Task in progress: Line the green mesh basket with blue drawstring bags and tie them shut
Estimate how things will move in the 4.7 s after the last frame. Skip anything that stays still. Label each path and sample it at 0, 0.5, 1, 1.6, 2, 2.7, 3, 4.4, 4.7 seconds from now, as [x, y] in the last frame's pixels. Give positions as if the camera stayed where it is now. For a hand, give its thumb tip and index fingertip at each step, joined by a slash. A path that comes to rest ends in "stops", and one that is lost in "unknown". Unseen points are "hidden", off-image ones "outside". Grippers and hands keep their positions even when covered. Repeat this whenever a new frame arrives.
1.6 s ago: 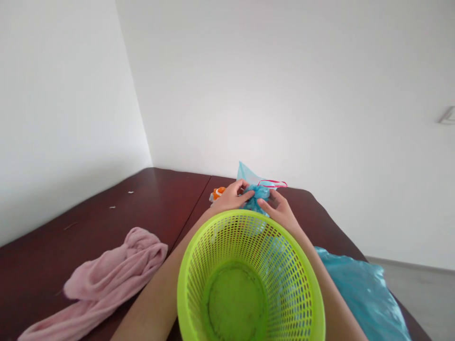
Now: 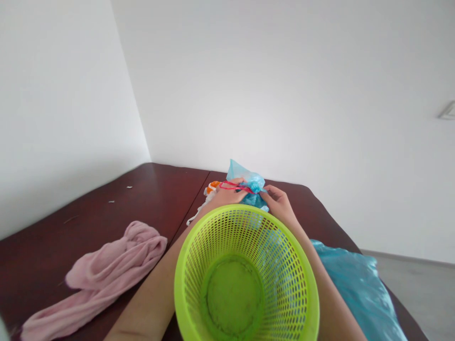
blue bag with red drawstring: [248, 187] [251, 189] [249, 192] [248, 192] [250, 192] [250, 189] [242, 190] [259, 193] [256, 193]
right hand: [258, 191]/[260, 196] [281, 182]/[280, 191] [265, 184]/[266, 194] [259, 186]/[255, 195] [266, 185]/[270, 192] [285, 182]/[289, 181] [250, 200]/[255, 200] [277, 181]/[275, 187] unknown

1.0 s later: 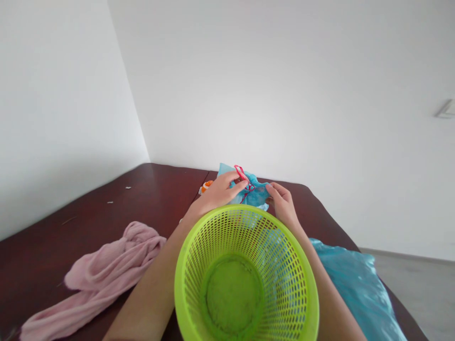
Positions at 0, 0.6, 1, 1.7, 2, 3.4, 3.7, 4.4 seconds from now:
blue bag with red drawstring: [249, 191] [247, 191] [250, 191] [249, 189] [241, 189] [258, 192] [256, 192] [247, 193]
left hand: [247, 184]/[249, 185] [240, 194]/[251, 176] [232, 189]/[247, 176] [223, 186]/[222, 183] [231, 180]/[220, 176] [248, 196]/[251, 187] [250, 197]/[248, 192] [232, 169]/[232, 169]
right hand: [265, 184]/[266, 193] [258, 185]/[255, 194] [266, 185]/[269, 191] [284, 181]/[288, 180] [249, 200]/[255, 199] [276, 180]/[274, 186] unknown

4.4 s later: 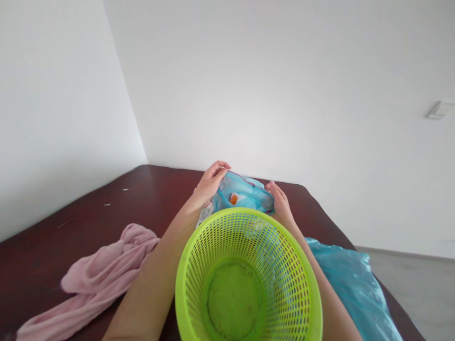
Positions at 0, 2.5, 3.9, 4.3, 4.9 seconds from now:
blue bag with red drawstring: [244, 193] [234, 193] hidden [255, 187] [273, 176]
left hand: [229, 170]/[229, 170] [216, 186]/[216, 184] unknown

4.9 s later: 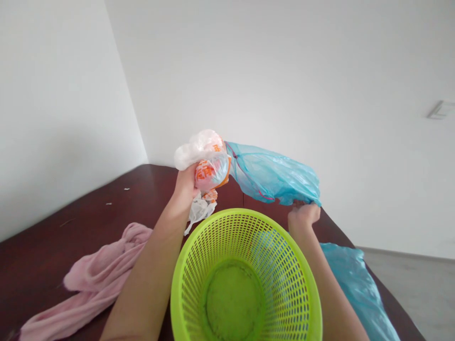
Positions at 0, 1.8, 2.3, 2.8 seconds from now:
blue bag with red drawstring: [274, 176] [297, 214] stops
right hand: [308, 200]/[310, 198] [255, 192]/[254, 192] [260, 188]/[248, 192] [254, 190]/[256, 179]

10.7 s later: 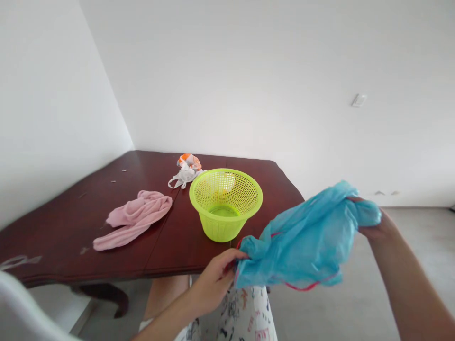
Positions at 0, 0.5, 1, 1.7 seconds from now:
blue bag with red drawstring: [306, 242] [279, 220] [279, 214] [286, 219]
left hand: [246, 269]/[252, 265] [254, 287]/[259, 278] [181, 287]/[186, 295] [182, 285]/[185, 293]
right hand: [347, 196]/[347, 199] [273, 174]/[278, 172] [265, 211]/[264, 205] [311, 225]/[318, 214]

